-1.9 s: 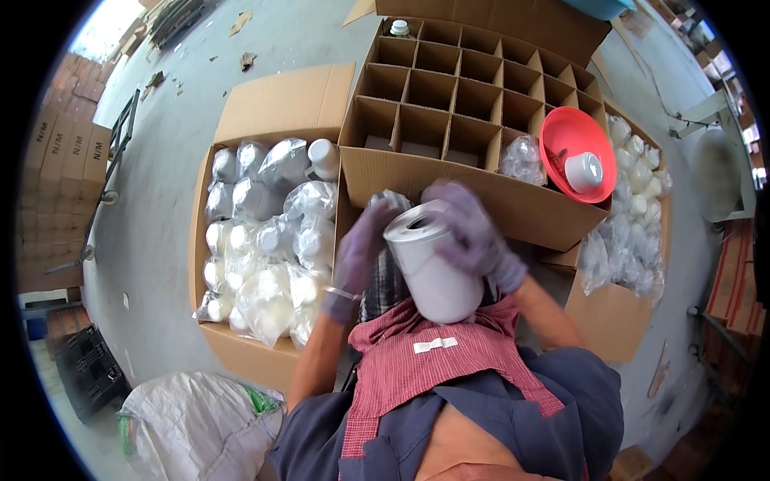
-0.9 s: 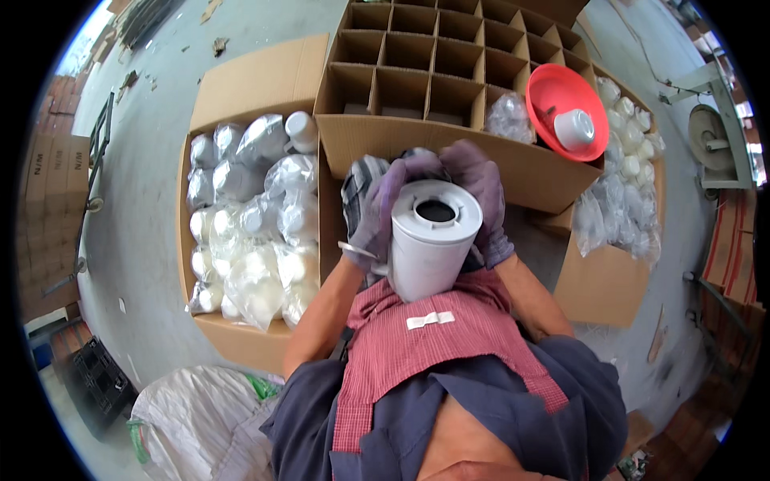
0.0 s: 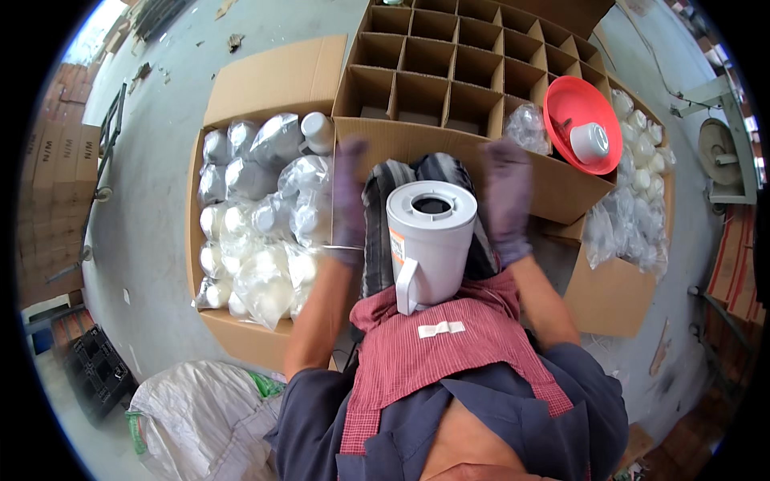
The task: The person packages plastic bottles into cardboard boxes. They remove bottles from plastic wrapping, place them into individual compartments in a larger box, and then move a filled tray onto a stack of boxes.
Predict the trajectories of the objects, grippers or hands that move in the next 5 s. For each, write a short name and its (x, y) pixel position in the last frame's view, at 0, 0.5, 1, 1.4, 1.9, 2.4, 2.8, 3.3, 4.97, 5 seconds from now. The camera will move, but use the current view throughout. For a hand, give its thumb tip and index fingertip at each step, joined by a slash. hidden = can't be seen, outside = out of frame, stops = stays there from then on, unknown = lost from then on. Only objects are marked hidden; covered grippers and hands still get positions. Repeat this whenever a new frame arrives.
white thermos body with handle: (430, 253) (432, 262) (433, 249) (431, 248) (431, 248) (431, 248) (427, 233) (422, 214) (396, 280) (396, 281)
white thermos base with black center: (432, 206) (437, 221) (437, 209) (433, 213) (430, 170) (452, 124) (504, 87) stops
left hand: (363, 160)/(385, 149) (436, 152)/(455, 175) (400, 192)/(412, 176) (346, 188)/(374, 175) (425, 204)/(422, 153) (440, 175)/(462, 152) (447, 192)/(460, 165) (448, 175)/(458, 146) (384, 254)/(391, 231) (389, 252)/(398, 230)
right hand: (506, 166)/(477, 150) (433, 274)/(422, 237) (472, 228)/(463, 214) (489, 209)/(491, 169) (449, 173)/(451, 132) (456, 137)/(440, 111) (465, 57)/(483, 49) (389, 4)/outside (419, 296)/(396, 205) (419, 298)/(395, 205)

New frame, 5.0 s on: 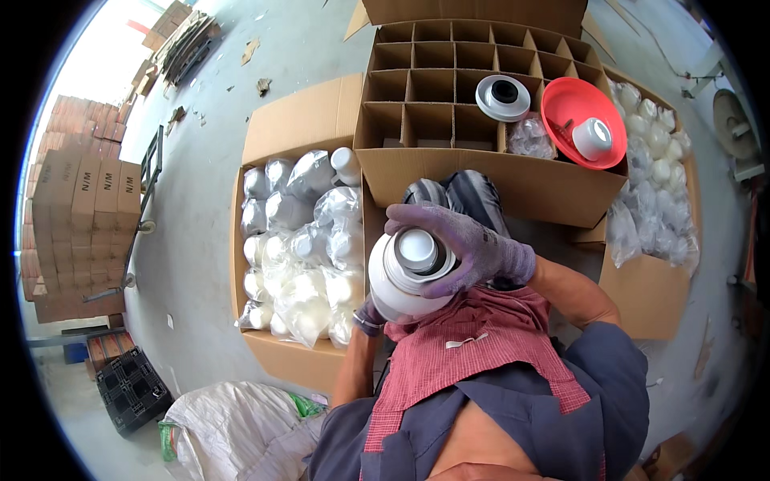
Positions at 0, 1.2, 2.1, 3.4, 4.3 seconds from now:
white thermos body with handle: (405, 281) (412, 217) (449, 254) (449, 254) (483, 276)
white thermos base with black center: (503, 97) (503, 97) (433, 105) (425, 204) (513, 254)
left hand: (410, 265)/(419, 246) (406, 207)/(391, 214) (444, 131)/(426, 94) (427, 236)/(438, 198) (435, 245)/(439, 227)
right hand: (426, 295)/(394, 213) (470, 270)/(473, 244) (436, 100)/(427, 91) (458, 174)/(453, 177) (502, 244)/(486, 213)

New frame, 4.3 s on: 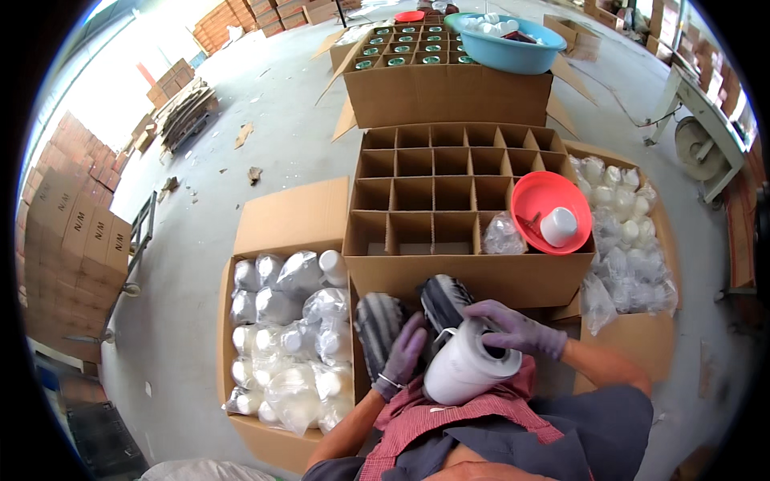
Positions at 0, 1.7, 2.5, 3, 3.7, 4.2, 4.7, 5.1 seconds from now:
white thermos body with handle: (467, 367) (455, 320) (423, 313) (412, 240) (389, 326) (390, 323) (403, 311) (442, 366)
white thermos base with black center: (493, 345) (500, 300) (434, 263) (374, 211) (415, 305) (417, 306) (448, 306) (432, 401)
white thermos cup cap: (558, 226) (558, 226) (558, 227) (471, 283) hidden hidden (324, 310) (427, 306)
red two-pronged key tool: (529, 222) (529, 222) (529, 222) (529, 222) (536, 224) (447, 317) (467, 286) (564, 206)
left hand: (422, 342)/(424, 326) (419, 292)/(426, 288) (382, 306)/(403, 301) (449, 297)/(439, 275) (348, 304)/(356, 304) (365, 297)/(372, 300) (374, 295)/(371, 289) (435, 370)/(457, 345)
right hand: (483, 338)/(467, 312) (496, 292)/(484, 260) (551, 232)/(556, 201) (457, 297)/(476, 268) (537, 229)/(538, 214) (446, 317)/(438, 309) (457, 284)/(455, 300) (568, 211)/(567, 201)

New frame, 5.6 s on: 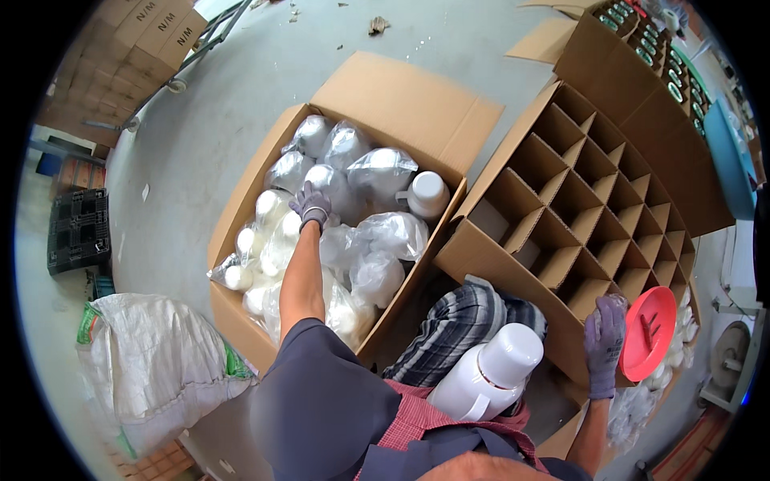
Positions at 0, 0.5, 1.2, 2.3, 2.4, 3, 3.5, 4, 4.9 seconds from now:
white thermos body with handle: (474, 387) (474, 387) (474, 387) (474, 387) (474, 387) (430, 386) (363, 208) stops
white thermos cup cap: (511, 354) (511, 354) (511, 354) (511, 354) (511, 354) (387, 345) (327, 191) (360, 204) (360, 204)
clear plastic bag: (328, 190) (332, 188) (462, 228) (490, 377) (478, 365) (419, 379) (364, 207) stops
left hand: (326, 194)/(322, 193) (338, 177)/(330, 172) (394, 145)/(451, 133) (422, 418)/(420, 407) (424, 410)/(414, 404) (377, 377)/(391, 374) (355, 222)/(354, 226) (388, 231)/(383, 235) (314, 199)/(310, 196)
right hand: (594, 320)/(602, 302) (503, 294)/(502, 268) (518, 170)/(500, 171) (495, 402)/(503, 391) (483, 416)/(487, 405) (499, 397)/(490, 394) (466, 316)/(460, 307) (472, 314)/(469, 301) (451, 247)/(442, 196)

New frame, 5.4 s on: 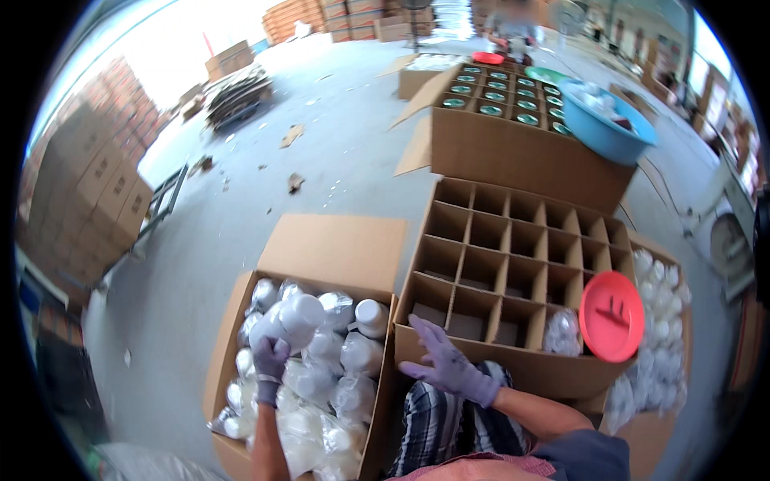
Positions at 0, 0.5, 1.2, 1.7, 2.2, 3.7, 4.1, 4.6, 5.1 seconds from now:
white thermos body with handle: (279, 329) (448, 354) (454, 435) (460, 434) (485, 456) (479, 461) (483, 454) (486, 457) (507, 457)
white thermos cup cap: (302, 313) (505, 417) (627, 330) stops
white thermos base with black center: hidden (424, 327) (439, 402) (449, 400) (486, 418) (486, 438) (488, 430) (489, 436) (546, 453)
left hand: (284, 346)/(277, 345) (450, 408)/(439, 406) (400, 397)/(399, 390) (435, 397)/(435, 392) (469, 405)/(469, 408) (475, 417)/(495, 414) (467, 448)/(474, 430) (481, 462)/(488, 436) (474, 436)/(472, 430)
right hand: (406, 366)/(415, 320) (493, 427)/(487, 423) (630, 318)/(655, 291) unknown

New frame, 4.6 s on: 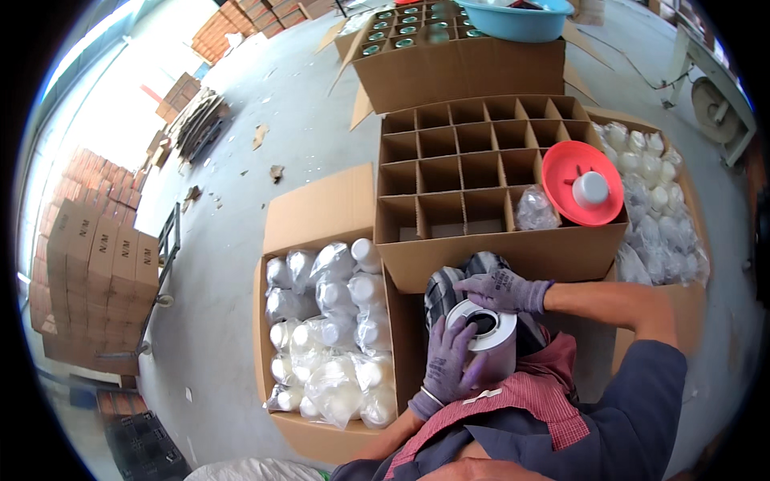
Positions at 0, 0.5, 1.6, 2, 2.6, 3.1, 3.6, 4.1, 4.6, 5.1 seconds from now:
white thermos body with handle: (487, 349) (516, 348) (476, 350) (470, 350) (470, 343) (477, 344) (477, 344) (477, 344) (463, 336) (454, 321)
white thermos base with black center: (480, 325) (554, 335) (478, 324) (471, 316) (463, 313) (466, 313) (426, 257) (479, 260) (549, 165) (554, 169)
left hand: (478, 352)/(473, 322) (475, 333)/(475, 330) (452, 312)/(453, 294) (442, 303)/(453, 287) (416, 313)/(427, 296) (465, 352)/(461, 302) (403, 280)/(419, 255) (474, 293)/(480, 264) (467, 293)/(469, 269) (453, 272)/(459, 255)
right hand: (471, 302)/(458, 290) (545, 310)/(533, 301) (480, 358)/(440, 318) (474, 341)/(460, 312) (502, 308)/(488, 283) (484, 340)/(466, 293) (430, 294)/(434, 213) (485, 243)/(470, 233) (544, 159)/(556, 145) (525, 139)/(528, 124)

